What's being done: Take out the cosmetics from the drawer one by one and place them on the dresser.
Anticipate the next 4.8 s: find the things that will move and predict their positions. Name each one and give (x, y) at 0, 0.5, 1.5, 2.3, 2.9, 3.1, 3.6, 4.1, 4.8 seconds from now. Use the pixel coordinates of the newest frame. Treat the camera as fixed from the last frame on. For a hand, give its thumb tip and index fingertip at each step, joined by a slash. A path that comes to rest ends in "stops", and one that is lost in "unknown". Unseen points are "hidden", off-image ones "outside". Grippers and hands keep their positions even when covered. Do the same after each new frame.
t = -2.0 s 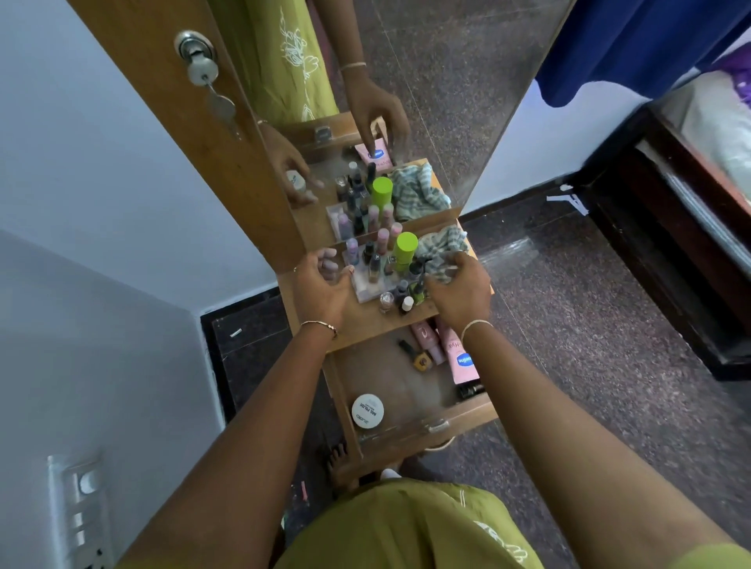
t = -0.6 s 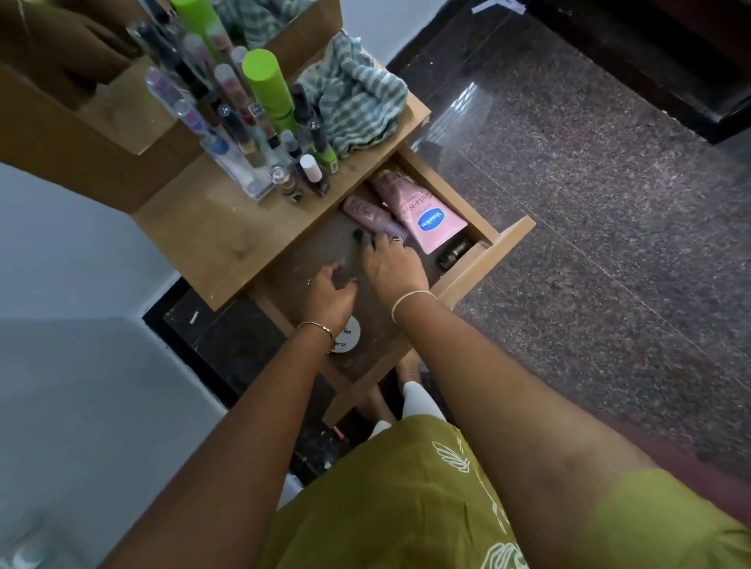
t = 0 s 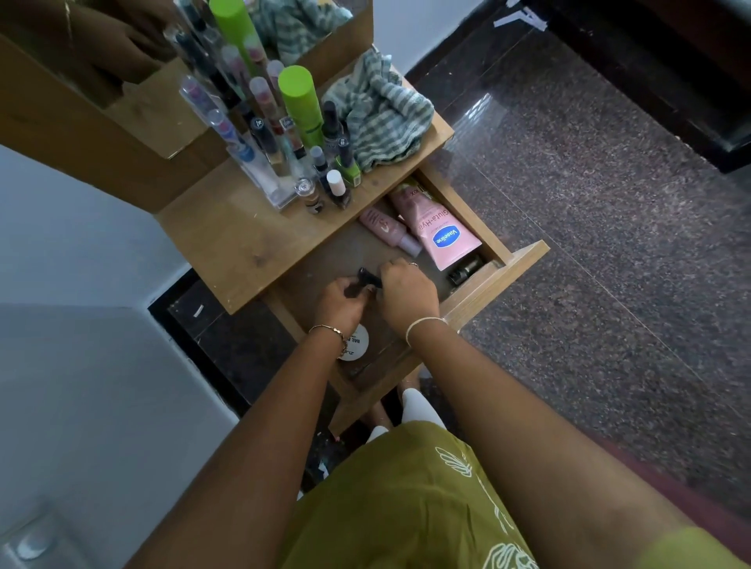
yellow nail polish bottle with black cap: (370, 279) (347, 270) (350, 280) (213, 259) (203, 209) (195, 182) (233, 156) (250, 160) (259, 168)
small pink bottle with pale cap: (388, 230) (384, 228) (387, 263) (285, 241) (282, 227) (280, 226) (291, 233) (297, 237) (281, 232)
left hand: (370, 287)/(364, 281) (349, 263)/(340, 260) (354, 274)/(343, 271) (222, 248)/(210, 248) (207, 198)/(196, 198) (201, 172)/(188, 173) (244, 148)/(229, 154) (263, 153)/(244, 155) (355, 251)/(341, 261)
right hand: (385, 282)/(385, 274) (410, 257)/(401, 234) (400, 282)/(416, 273) (294, 268)/(322, 258) (304, 248)/(316, 233) (307, 247)/(314, 234) (304, 252)/(322, 237) (312, 258)/(332, 245) (427, 283)/(436, 244)

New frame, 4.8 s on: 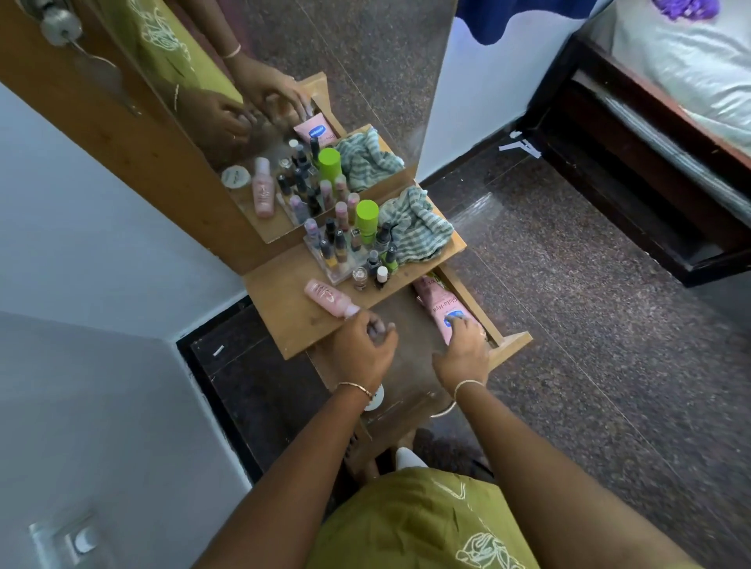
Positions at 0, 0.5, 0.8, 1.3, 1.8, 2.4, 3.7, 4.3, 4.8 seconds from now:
pink Vaseline lotion tube: (444, 306) (443, 307) (443, 305) (441, 305) (431, 314) (400, 361) (290, 305) stops
left hand: (392, 324)/(382, 331) (423, 355)/(418, 344) (418, 351)/(411, 341) (433, 326)/(436, 329) (430, 340)/(426, 338) (380, 401)/(383, 386) (299, 354)/(279, 345) (307, 349)/(281, 326) (403, 356)/(404, 347)
right hand: (438, 353)/(447, 324) (464, 349)/(457, 320) (463, 338)/(460, 306) (444, 338)/(457, 311) (457, 332)/(452, 323) (407, 373)/(416, 366) (319, 347)/(334, 337) (353, 357)/(355, 347) (443, 350)/(441, 344)

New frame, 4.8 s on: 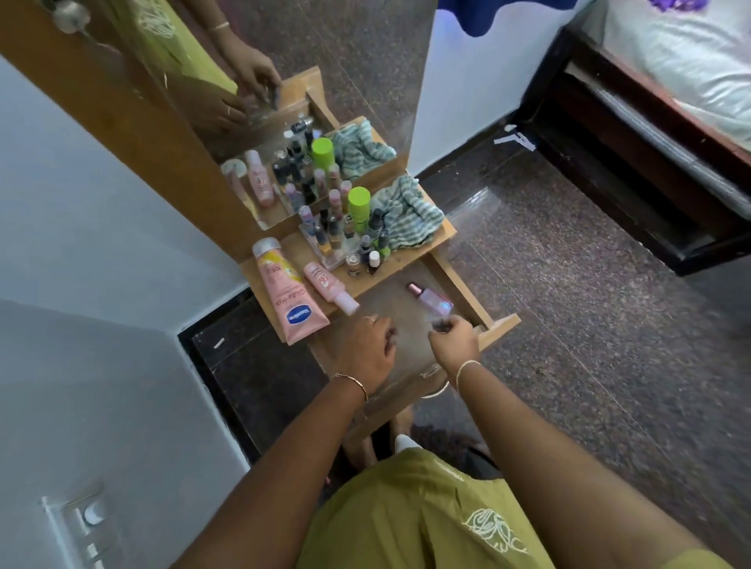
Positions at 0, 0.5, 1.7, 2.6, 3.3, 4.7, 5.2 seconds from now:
pink perfume bottle with metallic cap: (431, 299) (427, 296) (385, 325) (393, 343) (326, 292) (292, 244) (295, 244)
dark glitter nail polish bottle with metallic cap: hidden hidden hidden (434, 324) (380, 283) (335, 270) (337, 271)
left hand: (393, 337)/(395, 329) (419, 315)/(402, 297) (388, 312)/(378, 310) (395, 336)/(387, 329) (316, 277)/(306, 271) (294, 232)/(279, 231) (296, 237)/(277, 227)
right hand: (433, 333)/(431, 327) (446, 318)/(439, 304) (457, 322)/(451, 322) (440, 326)/(440, 319) (373, 293)/(382, 279) (358, 272)/(340, 260) (359, 273)/(338, 260)

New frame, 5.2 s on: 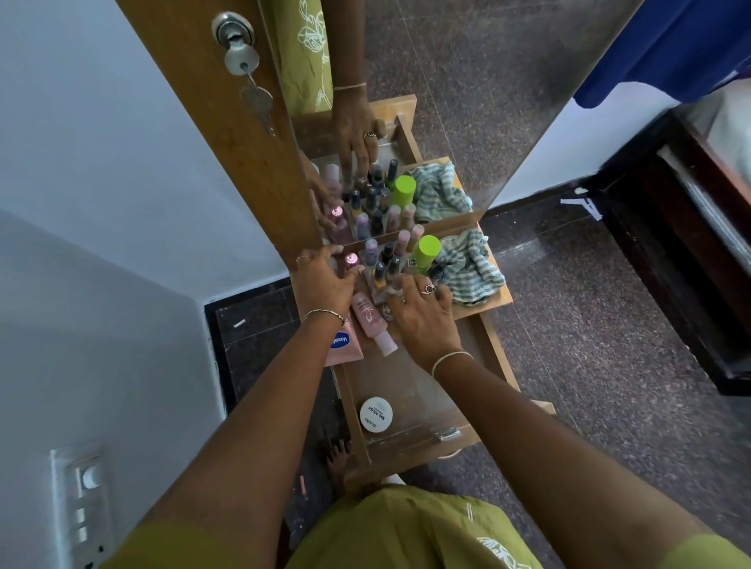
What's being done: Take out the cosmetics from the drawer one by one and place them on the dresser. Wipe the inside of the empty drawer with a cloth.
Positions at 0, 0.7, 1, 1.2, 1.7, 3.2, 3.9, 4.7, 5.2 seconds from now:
round white jar: (375, 414) (375, 414) (384, 418) (386, 419) (395, 403) (362, 308) stops
green and white checked cloth: (469, 266) (469, 266) (469, 266) (469, 266) (469, 266) (469, 266) (469, 266) (462, 249) (496, 347)
left hand: (360, 268)/(344, 251) (379, 437)/(378, 397) (377, 438)/(387, 394) (376, 429)/(387, 406) (401, 433)/(398, 384) (367, 329)/(360, 298) (427, 322)/(411, 324) (405, 355)/(388, 362) (367, 412)/(355, 414)
right hand: (411, 321)/(395, 302) (415, 413)/(415, 398) (402, 423)/(402, 424) (406, 421)/(402, 422) (415, 400)/(415, 395) (376, 334)/(367, 323) (474, 291)/(485, 293) (455, 270)/(469, 249) (489, 355)/(508, 346)

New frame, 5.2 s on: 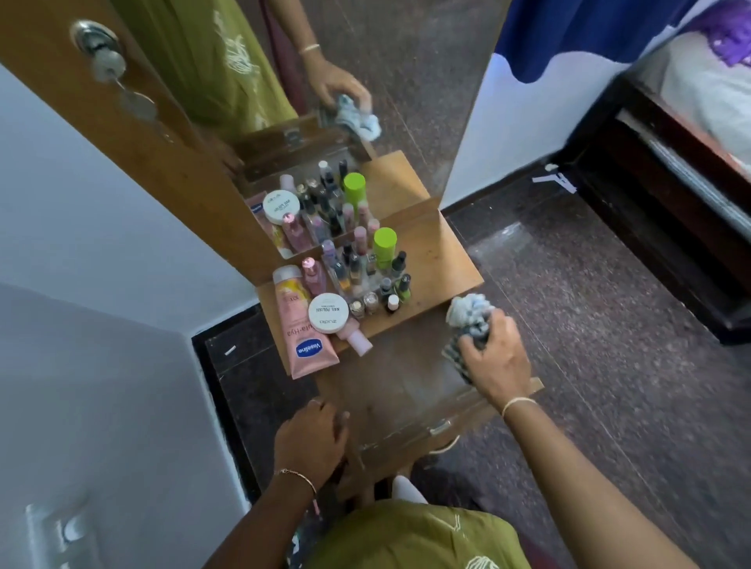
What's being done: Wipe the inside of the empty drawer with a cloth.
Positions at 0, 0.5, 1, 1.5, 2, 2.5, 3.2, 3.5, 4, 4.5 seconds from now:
green and white checked cloth: (468, 328) (427, 319) (378, 343) (349, 393) (433, 327) (372, 360) (405, 345) (358, 386) (368, 425) (368, 358)
left hand: (348, 416)/(337, 421) (331, 390)/(319, 381) (341, 401)/(322, 371) (348, 438)/(318, 373) (349, 442)/(318, 379) (350, 445)/(314, 374) (356, 449)/(319, 364) stops
right hand: (462, 337)/(480, 326) (439, 329)/(444, 308) (367, 356)/(368, 334) (361, 401)/(363, 396) (439, 341)/(440, 337) (364, 364)/(360, 341) (397, 348)/(404, 332) (345, 398)/(343, 377) (372, 428)/(364, 422) (379, 365)/(374, 351)

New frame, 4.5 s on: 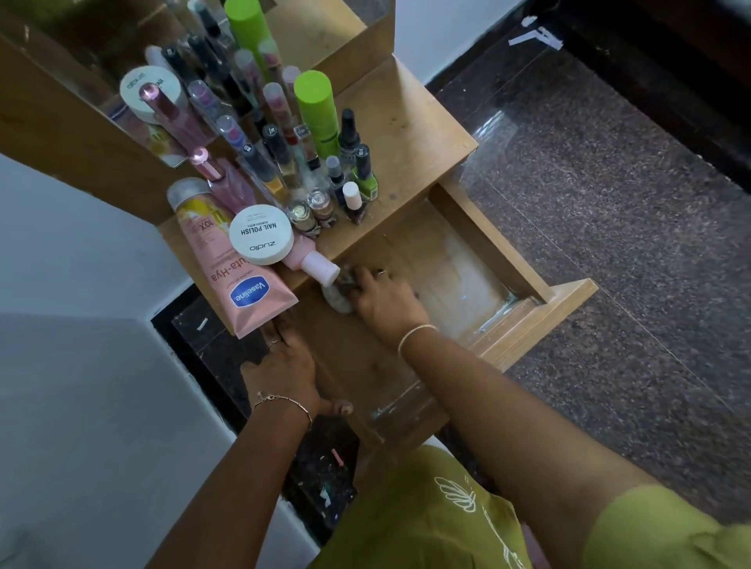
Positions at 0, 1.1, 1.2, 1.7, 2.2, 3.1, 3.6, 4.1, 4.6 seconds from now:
green and white checked cloth: (346, 291) (418, 222) (421, 223) (468, 277) (362, 332) (385, 398) (465, 329) (364, 364) (382, 333)
right hand: (361, 295)/(352, 280) (424, 231)/(425, 219) (430, 235)/(431, 224) (468, 289)/(472, 280) (373, 347)/(375, 337) (397, 382)/(383, 387) (476, 317)/(463, 329) (379, 351)/(371, 350) (403, 341)/(394, 332)

